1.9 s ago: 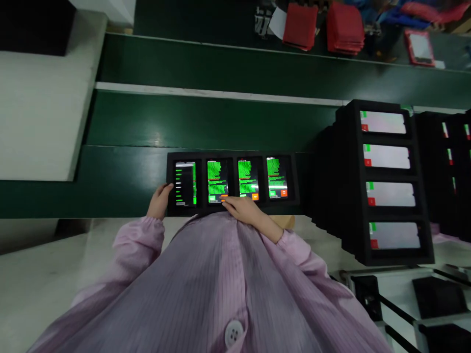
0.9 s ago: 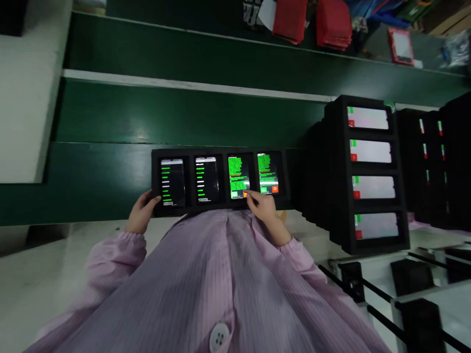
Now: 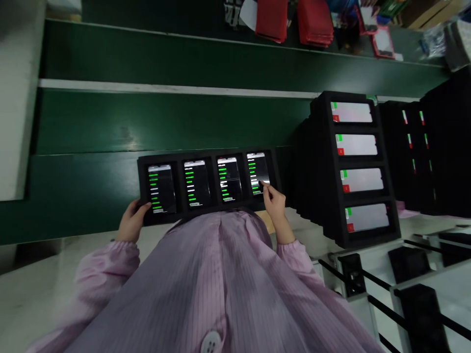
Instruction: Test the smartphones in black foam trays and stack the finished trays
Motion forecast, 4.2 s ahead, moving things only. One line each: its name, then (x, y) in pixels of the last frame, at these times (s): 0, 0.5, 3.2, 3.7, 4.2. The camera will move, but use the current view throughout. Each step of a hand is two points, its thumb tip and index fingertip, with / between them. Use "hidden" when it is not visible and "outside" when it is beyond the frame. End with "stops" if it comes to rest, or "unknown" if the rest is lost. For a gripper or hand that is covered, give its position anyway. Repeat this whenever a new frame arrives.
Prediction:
black foam tray with four phones: (212, 183) (212, 183) (214, 183) (239, 168) (361, 176)
right hand: (264, 186)/(258, 182) (263, 189)/(256, 188) (275, 175)/(276, 179) (331, 211)/(324, 210) (377, 248)/(366, 255)

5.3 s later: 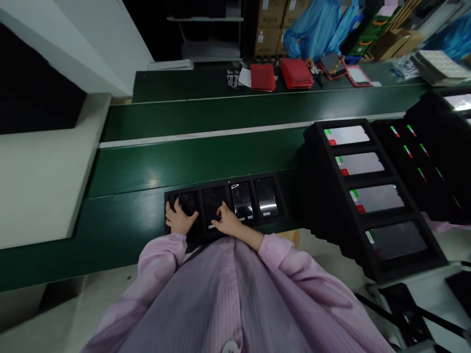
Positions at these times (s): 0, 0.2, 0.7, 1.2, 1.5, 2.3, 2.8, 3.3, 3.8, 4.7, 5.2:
left hand: (196, 210)/(174, 198) (196, 207)/(173, 196) (195, 207)/(174, 196) (193, 206)/(173, 196) (185, 207)/(169, 198) (179, 226)/(165, 212) (181, 221)/(160, 210) (173, 224)/(161, 218) (180, 232)/(170, 225) (186, 227)/(168, 217) (186, 226)/(169, 216)
right hand: (211, 222)/(213, 214) (215, 220)/(216, 213) (243, 207)/(244, 205) (268, 200)/(270, 201) (268, 198)/(270, 198) (271, 213)/(271, 219) (253, 208)/(250, 204) (216, 223)/(216, 222) (220, 231)/(215, 230) (219, 225)/(213, 219) (206, 221)/(205, 219)

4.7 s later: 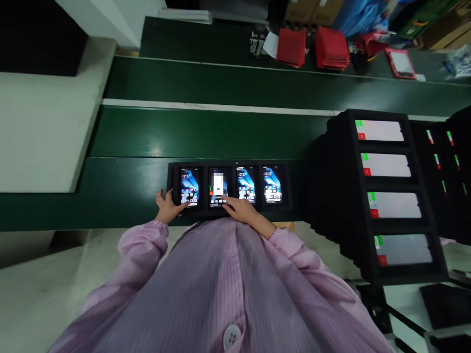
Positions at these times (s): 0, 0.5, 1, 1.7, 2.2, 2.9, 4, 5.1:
left hand: (189, 202)/(172, 190) (188, 201)/(172, 188) (190, 203)/(171, 188) (179, 191)/(172, 188) (177, 189)/(173, 187) (174, 188)/(172, 187) (169, 189)/(170, 190) (167, 187)/(169, 188)
right hand: (222, 205)/(216, 199) (209, 200)/(208, 197) (209, 199)/(208, 195) (210, 196)/(208, 194) (251, 211)/(246, 212) (251, 202)/(246, 196) (263, 199)/(257, 194) (264, 197)/(260, 190)

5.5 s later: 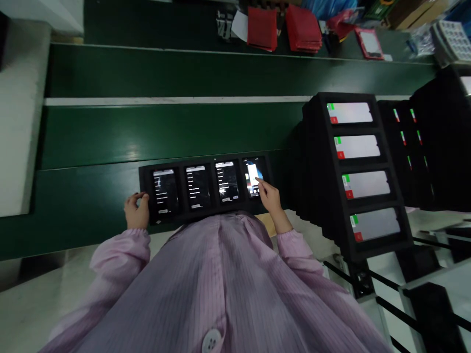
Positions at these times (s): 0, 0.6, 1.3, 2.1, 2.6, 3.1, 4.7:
left hand: (142, 194)/(146, 194) (143, 193)/(145, 194) (142, 192)/(145, 193) (147, 183)/(145, 184) (147, 190)/(147, 191) (147, 190)/(147, 191) (151, 189)/(148, 191)
right hand: (257, 184)/(251, 178) (253, 174)/(247, 169) (210, 183)/(205, 178) (231, 187)/(224, 181) (235, 185)/(228, 179) (229, 181)/(224, 175) (239, 198)/(231, 194)

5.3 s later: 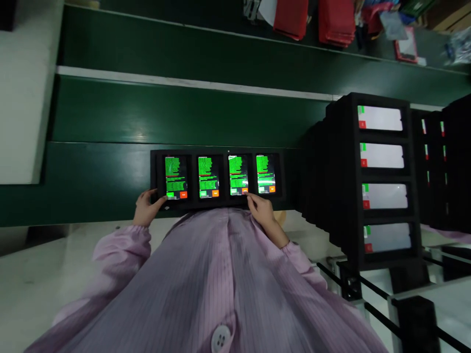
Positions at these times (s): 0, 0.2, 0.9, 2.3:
right hand: (244, 197)/(238, 192) (261, 195)/(256, 190) (205, 197)/(203, 195) (220, 196)/(213, 190)

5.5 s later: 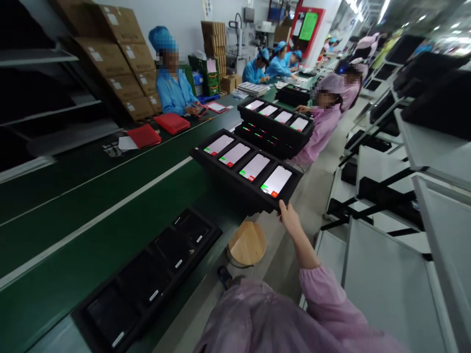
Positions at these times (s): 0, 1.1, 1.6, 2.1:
black foam tray with four phones: (247, 164) hidden hidden (249, 131)
stack of black foam trays: (243, 184) hidden hidden (245, 149)

